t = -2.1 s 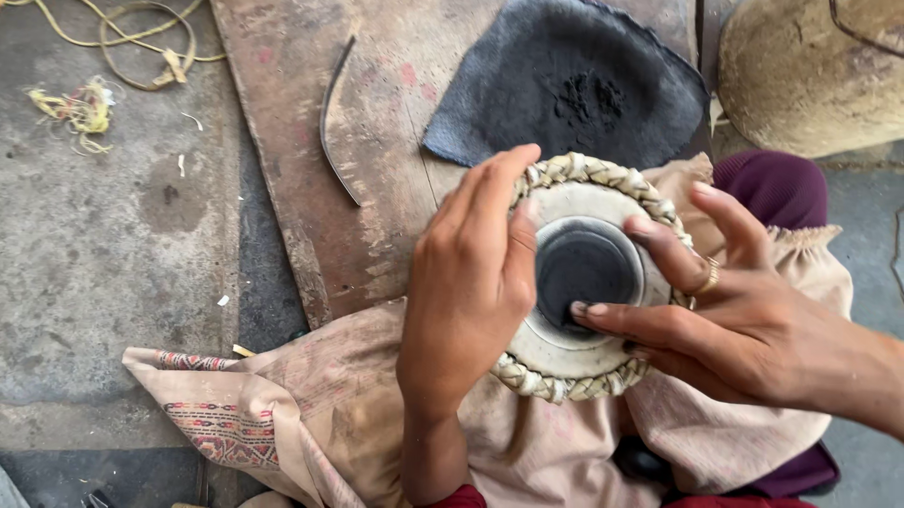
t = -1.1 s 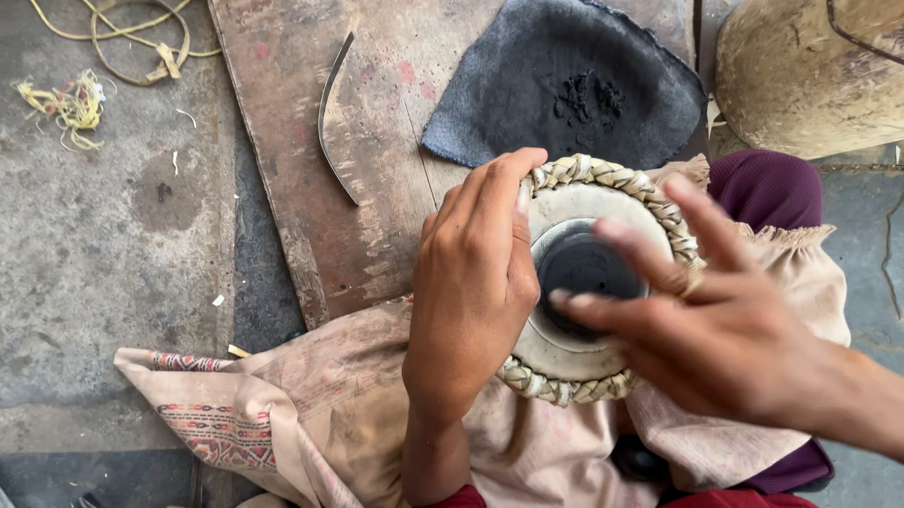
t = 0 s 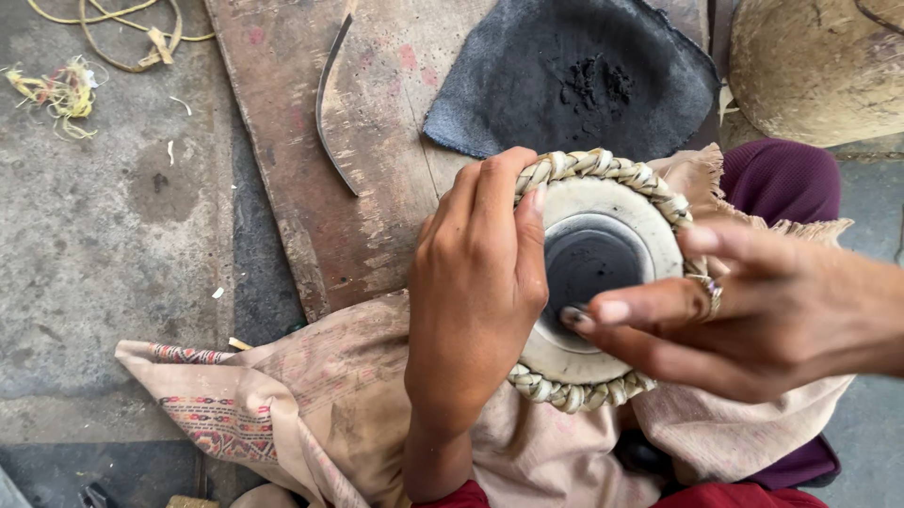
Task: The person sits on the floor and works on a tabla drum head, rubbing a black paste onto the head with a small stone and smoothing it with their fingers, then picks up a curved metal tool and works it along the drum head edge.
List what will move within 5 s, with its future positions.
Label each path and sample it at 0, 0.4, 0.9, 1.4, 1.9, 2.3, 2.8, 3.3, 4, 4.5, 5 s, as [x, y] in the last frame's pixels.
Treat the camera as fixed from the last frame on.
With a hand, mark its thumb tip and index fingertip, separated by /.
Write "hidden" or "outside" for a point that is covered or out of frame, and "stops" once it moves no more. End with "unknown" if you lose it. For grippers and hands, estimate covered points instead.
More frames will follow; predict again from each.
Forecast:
tabla drum with braided rim: [588, 279] [585, 280] [584, 281] [588, 278] [591, 287] [589, 268] [588, 273] [588, 274] [582, 274] [579, 267] [570, 260]
left hand: [528, 192]/[525, 152] [527, 188]/[523, 161] [529, 188]/[526, 158] [527, 187]/[526, 156] [531, 204]/[529, 164] [477, 225]/[465, 213] [518, 182]/[532, 141] [519, 179]/[533, 147] [508, 192]/[528, 145] [504, 175]/[523, 126] [477, 198]/[477, 173]
right hand: [649, 322]/[608, 323] [668, 328]/[613, 300] [644, 305]/[592, 289] [650, 352]/[610, 319] [658, 289]/[641, 264] [691, 249]/[695, 194] [646, 329]/[605, 311] [655, 309]/[626, 268] [661, 293]/[642, 249] [678, 417]/[639, 298] [655, 265]/[726, 175]

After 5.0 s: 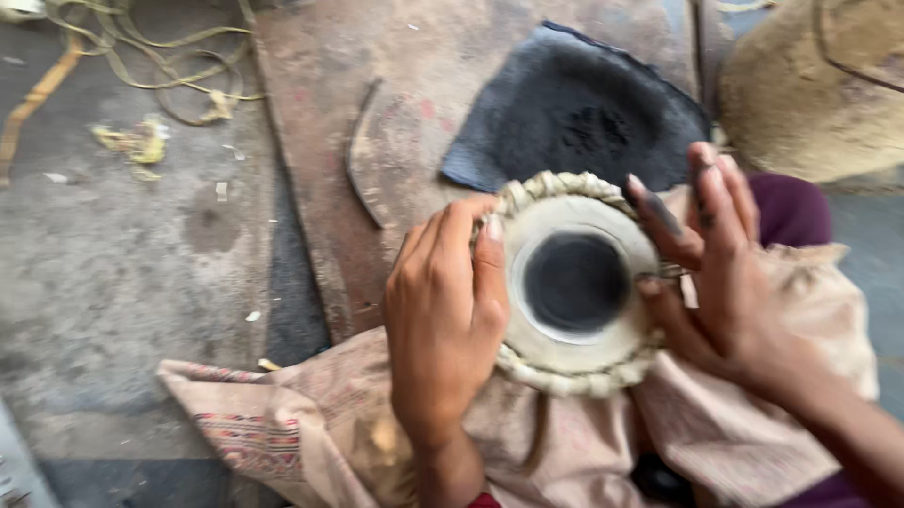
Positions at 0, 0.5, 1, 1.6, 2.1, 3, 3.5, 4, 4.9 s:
curved metal strip tool: [350, 155] [350, 155] [350, 155] [350, 155] [350, 155] [334, 159] [465, 165] [876, 183] [758, 174]
left hand: [488, 225]/[488, 205] [509, 208]/[517, 172] [503, 212]/[509, 183] [504, 216]/[511, 184] [466, 214]/[454, 177] [352, 191]/[323, 196] [330, 215]/[315, 214] [600, 267]/[597, 288] [598, 281]/[589, 296]
right hand: [653, 287]/[704, 202] [623, 331]/[574, 289] [630, 350]/[583, 300] [650, 301]/[609, 253] [636, 400]/[609, 308] [610, 89]/[628, 11] [647, 107]/[651, 32] [809, 262]/[761, 149] [729, 257]/[687, 167]

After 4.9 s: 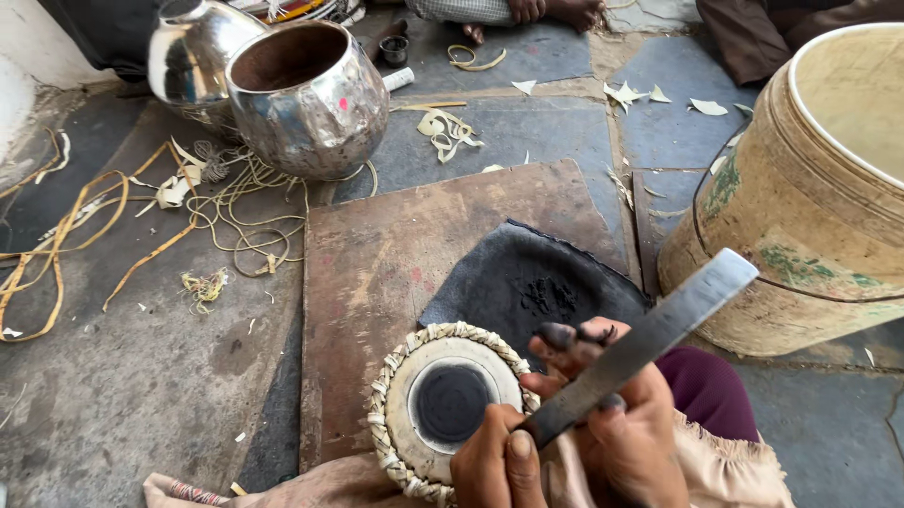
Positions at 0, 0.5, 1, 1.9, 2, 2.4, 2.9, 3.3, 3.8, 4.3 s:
curved metal strip tool: [638, 346] [673, 353] [661, 381] [504, 353] [460, 341] [507, 356] [513, 378] [492, 363] [486, 389] [479, 383]
left hand: [515, 428]/[524, 447] [533, 454]/[529, 434] [507, 459]/[513, 467] [421, 414]/[413, 425] [377, 405]/[376, 420] [412, 416]/[421, 421] [402, 458]/[413, 415] [396, 437]/[411, 379] [393, 450]/[414, 396] [388, 434]/[415, 383]
right hand: [608, 411]/[591, 337] [623, 433]/[627, 351] [679, 437]/[711, 375] [618, 261]/[605, 250] [604, 272]/[582, 255] [610, 306]/[639, 258] [606, 395]/[595, 368] [594, 402]/[567, 370] [603, 444]/[573, 409] [608, 457]/[571, 410]

